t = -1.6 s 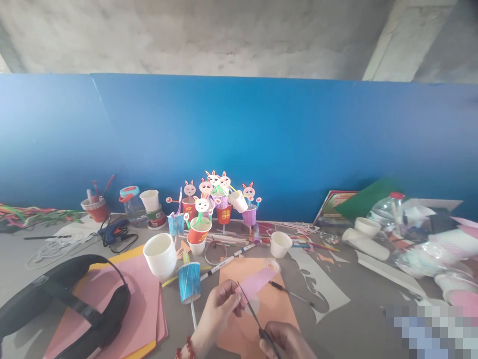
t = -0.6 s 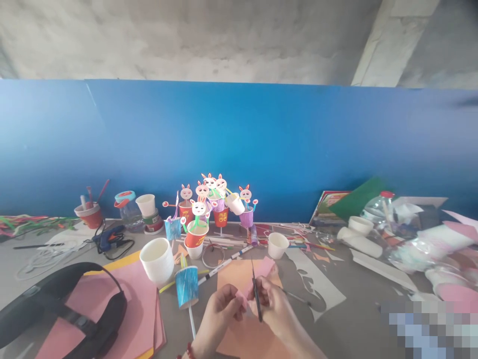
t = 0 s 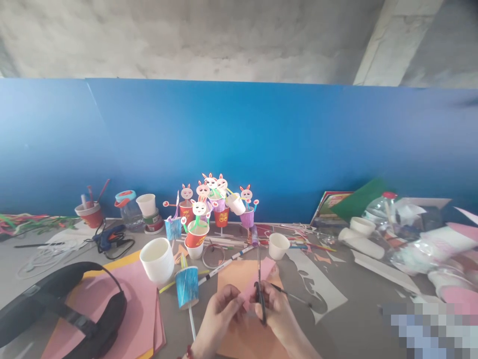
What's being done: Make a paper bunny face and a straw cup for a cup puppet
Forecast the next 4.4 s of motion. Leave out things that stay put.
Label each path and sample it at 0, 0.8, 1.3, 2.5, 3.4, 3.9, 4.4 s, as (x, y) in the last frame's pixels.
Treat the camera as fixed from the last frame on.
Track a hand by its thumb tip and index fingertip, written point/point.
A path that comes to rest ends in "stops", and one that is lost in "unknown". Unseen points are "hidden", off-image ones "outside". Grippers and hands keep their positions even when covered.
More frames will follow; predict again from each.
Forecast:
black-handled scissors: (260, 288) (260, 292) (267, 286) (253, 320) stops
pink paper strip: (260, 276) (260, 276) (261, 276) (283, 288) stops
left hand: (246, 294)/(242, 309) (241, 289)/(237, 305) (249, 298)/(245, 310) (240, 288)/(237, 301) stops
right hand: (256, 309)/(254, 299) (255, 310)/(255, 302) (251, 297)/(257, 297) (248, 325)/(257, 347) (247, 322)/(254, 351) (248, 323)/(257, 350) (248, 328)/(261, 349)

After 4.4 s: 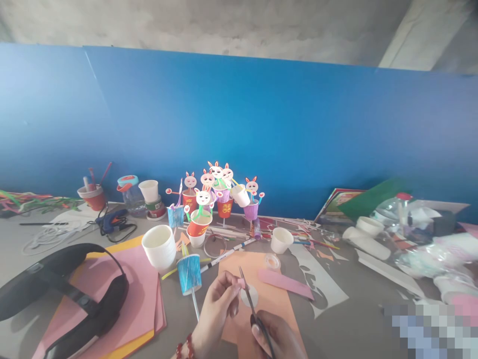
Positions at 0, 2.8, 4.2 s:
black-handled scissors: (254, 314) hidden (261, 292)
small pink paper piece: (241, 283) (243, 282) (251, 305)
left hand: (241, 279)/(238, 290) (238, 275)/(238, 288) (251, 297)/(246, 306)

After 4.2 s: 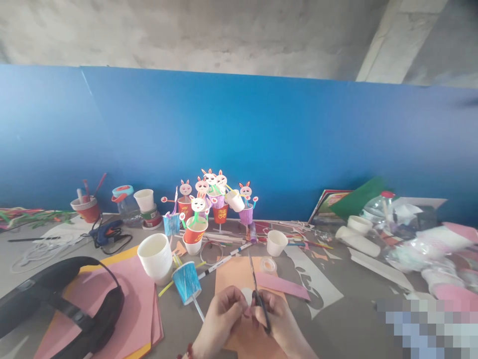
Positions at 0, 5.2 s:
small pink paper piece: (248, 309) (241, 300)

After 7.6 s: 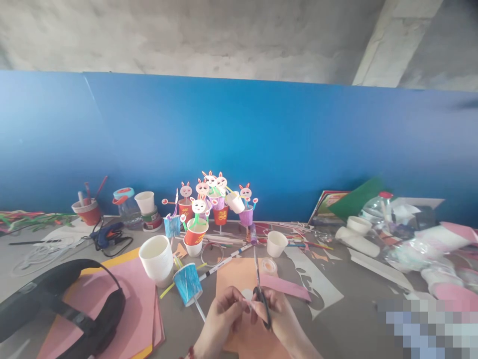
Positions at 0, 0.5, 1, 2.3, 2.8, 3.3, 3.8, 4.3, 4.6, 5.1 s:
black-handled scissors: (260, 291) (258, 295) (264, 297) (252, 287) (260, 284) (258, 293) (255, 296) (249, 299) (258, 294) (260, 290)
left hand: (248, 299)/(243, 308) (249, 304)/(243, 313) (246, 300)/(243, 309) (235, 347)/(248, 316) (241, 298)/(240, 303) (248, 302)/(246, 310) (241, 298)/(237, 304) (246, 303)/(242, 311) stops
right hand: (248, 303)/(251, 311) (252, 311)/(251, 315) (251, 306)/(254, 317) (251, 298)/(258, 303) (254, 296)/(258, 302) (252, 307)/(256, 310) (251, 306)/(256, 313) (252, 314)/(254, 314) (249, 308)/(252, 311) (248, 302)/(250, 312)

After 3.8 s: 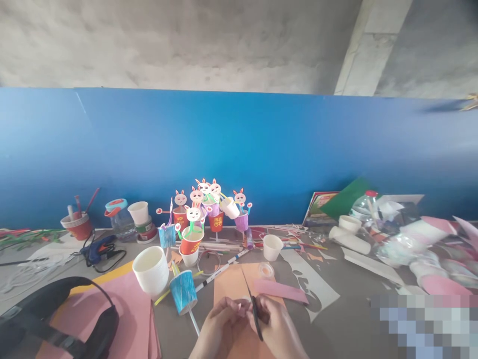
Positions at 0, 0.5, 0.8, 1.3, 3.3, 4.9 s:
black-handled scissors: (253, 302) (247, 306) (256, 300) (257, 296) (262, 317) (251, 337)
right hand: (249, 313)/(255, 320) (251, 321)/(253, 322) (248, 315)/(251, 318) (247, 310)/(248, 320) (242, 325)/(252, 334) (242, 343)/outside

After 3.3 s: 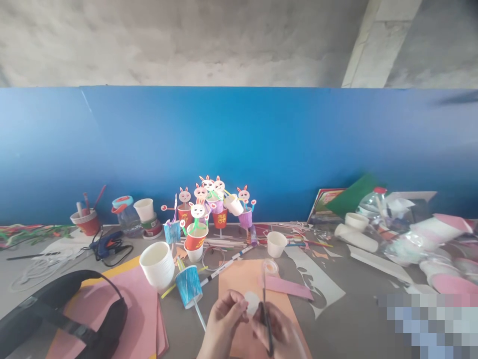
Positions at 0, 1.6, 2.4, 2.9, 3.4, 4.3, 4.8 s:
black-handled scissors: (266, 311) (255, 330) (262, 308) (266, 295) (263, 297) (266, 296) (267, 295)
small pink paper piece: (247, 307) (241, 299) (241, 298) (250, 309) (250, 311) (254, 306) (253, 299)
left hand: (245, 299)/(244, 309) (243, 295)/(241, 306) (242, 296)/(240, 306) (247, 301)/(245, 315) (247, 299)/(245, 316) (249, 306)/(253, 311) (247, 301)/(253, 300)
right hand: (246, 319)/(256, 328) (247, 336)/(266, 356) unknown

